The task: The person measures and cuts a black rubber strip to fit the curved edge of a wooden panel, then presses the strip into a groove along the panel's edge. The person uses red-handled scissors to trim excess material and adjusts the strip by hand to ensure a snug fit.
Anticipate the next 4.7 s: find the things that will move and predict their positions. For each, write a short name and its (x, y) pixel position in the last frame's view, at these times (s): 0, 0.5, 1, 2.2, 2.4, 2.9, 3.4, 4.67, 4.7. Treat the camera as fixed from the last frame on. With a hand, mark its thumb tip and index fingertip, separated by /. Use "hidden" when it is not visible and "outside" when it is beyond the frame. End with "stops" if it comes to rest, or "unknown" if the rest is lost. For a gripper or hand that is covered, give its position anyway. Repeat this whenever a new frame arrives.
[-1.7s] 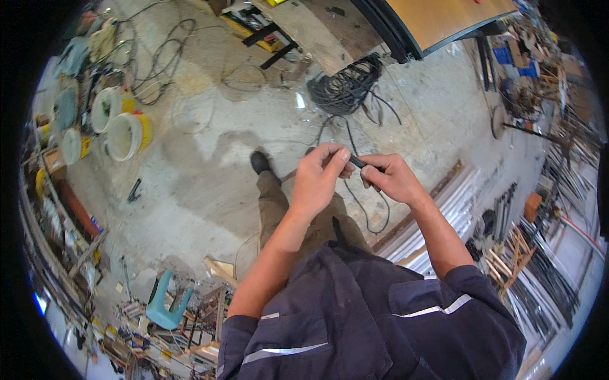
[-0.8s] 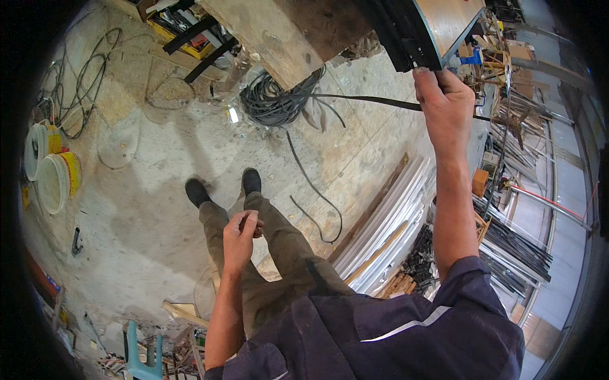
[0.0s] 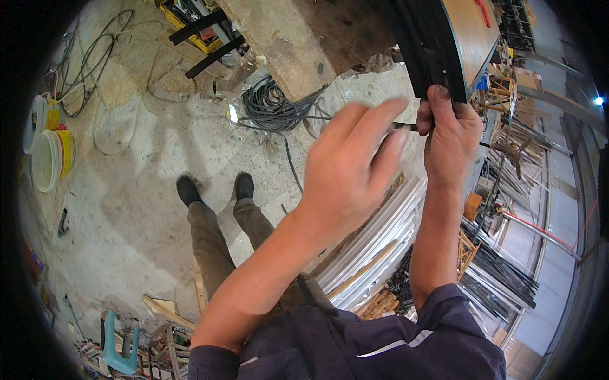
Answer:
black rubber strip: (406, 126) (437, 92) (415, 133) (432, 100) (435, 98) (441, 90) (439, 98) (397, 125) (396, 124)
left hand: (393, 138)/(395, 110) (416, 68)/(414, 51) (415, 53)/(410, 39) (427, 73)/(396, 42) (429, 81)/(408, 58) (430, 84)/(417, 69) (426, 78)/(414, 59) (404, 19)/outside (401, 13)/outside
right hand: (433, 85)/(423, 94) (434, 101)/(421, 99) (435, 105)/(428, 107) (431, 117)/(423, 114) (431, 112)/(423, 108) (438, 104)/(435, 102) (433, 114)/(424, 104) (432, 106)/(427, 111) (431, 107)/(427, 110)

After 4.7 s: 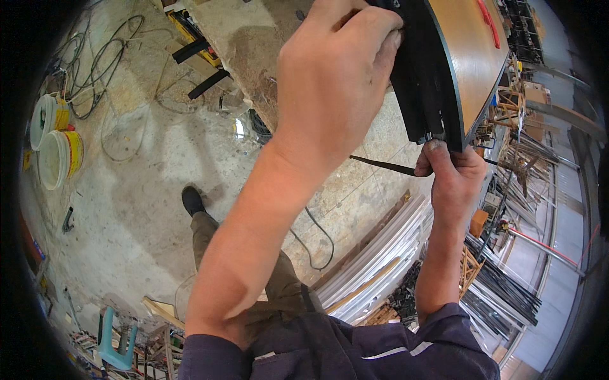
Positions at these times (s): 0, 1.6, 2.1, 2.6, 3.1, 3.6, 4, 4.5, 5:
black rubber strip: (388, 166) (437, 175) (393, 154) (379, 168) (390, 215) (369, 247) (391, 222) (407, 176) (402, 166)
left hand: (398, 47)/(393, 12) outside unknown
right hand: (430, 143)/(426, 146) (420, 231)/(420, 228) (428, 181)/(428, 174) (417, 178)/(417, 176) (404, 259)/(401, 257) (388, 286)/(386, 281) (387, 237)/(375, 234) (443, 164)/(442, 152) (448, 142)/(437, 166)

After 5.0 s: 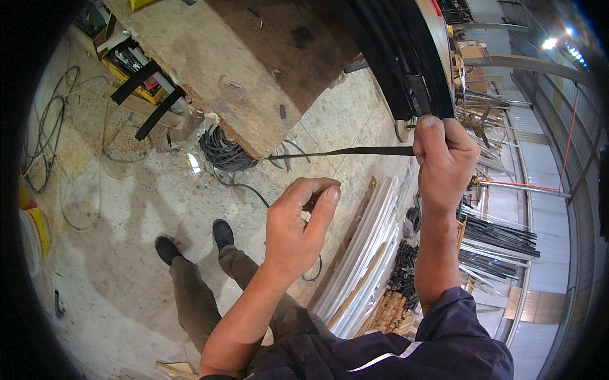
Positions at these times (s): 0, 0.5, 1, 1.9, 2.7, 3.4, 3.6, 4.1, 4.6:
black rubber strip: (383, 150) (376, 143) (380, 149) (413, 90) (371, 131) (376, 145) (378, 154) (374, 159) (371, 154)
left hand: (333, 192)/(330, 186) (322, 199)/(322, 196) (325, 201)/(323, 198) (399, 92)/(396, 67) (392, 66)/(399, 58) (367, 65)/(405, 46) (357, 75)/(397, 55) (357, 80)/(396, 50) (353, 80)/(390, 40)
right hand: (423, 113)/(418, 139) (417, 109)/(413, 129) (422, 114)/(417, 130) (411, 105)/(402, 105) (407, 110)/(398, 103) (416, 92)/(405, 92) (419, 101)/(407, 98) (422, 106)/(411, 102) (416, 98)/(409, 94)

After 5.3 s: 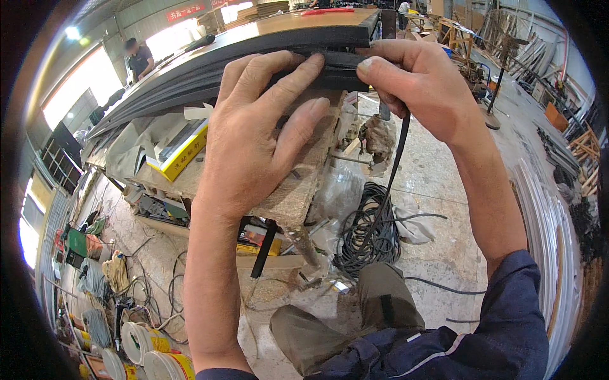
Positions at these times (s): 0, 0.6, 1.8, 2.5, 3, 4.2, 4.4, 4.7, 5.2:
black rubber strip: (402, 142) (379, 63) (355, 60) (386, 66) (348, 57) (380, 54) (376, 56) (389, 110) (351, 132)
left hand: (317, 109)/(319, 60) (314, 107)/(311, 60) (308, 101)/(306, 61) (308, 100)/(308, 61) (309, 99)/(311, 59) (310, 101)/(307, 61) (299, 93)/(294, 61) (293, 103)/(284, 73) (341, 104)/(283, 66)
right hand: (361, 68)/(365, 80) (397, 73)/(393, 76) (381, 66)/(385, 76) (416, 81)/(413, 91) (369, 58)/(366, 71) (405, 62)/(402, 64) (406, 65)/(404, 67) (393, 77)/(394, 71) (400, 99)/(398, 99)

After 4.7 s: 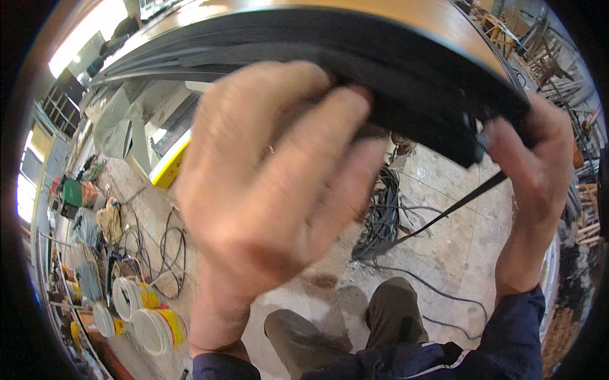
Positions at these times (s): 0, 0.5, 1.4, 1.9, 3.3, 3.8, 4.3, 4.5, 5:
black rubber strip: (471, 196) (414, 199) (467, 258) (449, 338) (489, 199) (484, 198) (479, 200) (476, 206) (465, 213)
left hand: (349, 140)/(349, 90) (421, 168)/(354, 83) (409, 174)/(408, 193) (389, 298)/(404, 271) (409, 318)/(411, 304) (407, 317)/(411, 306) (398, 310)/(405, 303) (396, 308)/(402, 303) (430, 319)/(431, 307)
right hand: (479, 129)/(479, 115) (468, 148)/(467, 146) (501, 271)/(493, 256) (487, 341)/(475, 335) (514, 135)/(509, 144) (509, 125)/(504, 133) (508, 115)/(508, 131) (508, 112)/(515, 141) (494, 127)/(501, 155)

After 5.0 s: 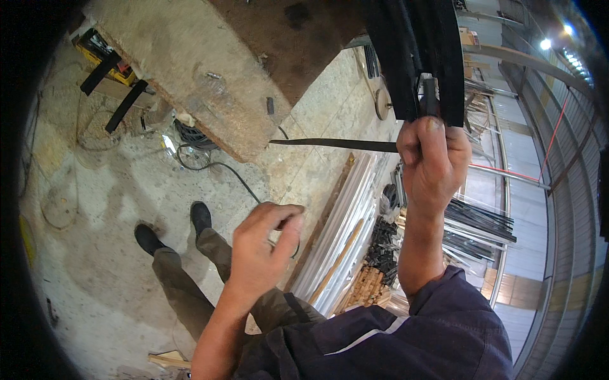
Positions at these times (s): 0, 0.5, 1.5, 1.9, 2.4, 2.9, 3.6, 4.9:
black rubber strip: (366, 145) (389, 149) (386, 183) (361, 239) (364, 278) (348, 284) (357, 283) (445, 299)
left hand: (298, 221)/(298, 211) (397, 85)/(371, 76) (388, 175)/(356, 133) outside outside outside outside outside
right hand: (425, 114)/(416, 129) (415, 118)/(407, 128) (398, 165)/(392, 151) (379, 228)/(368, 221) (377, 270)/(365, 264) (358, 292)/(346, 281) (369, 288)/(356, 280) (425, 338)/(423, 342)

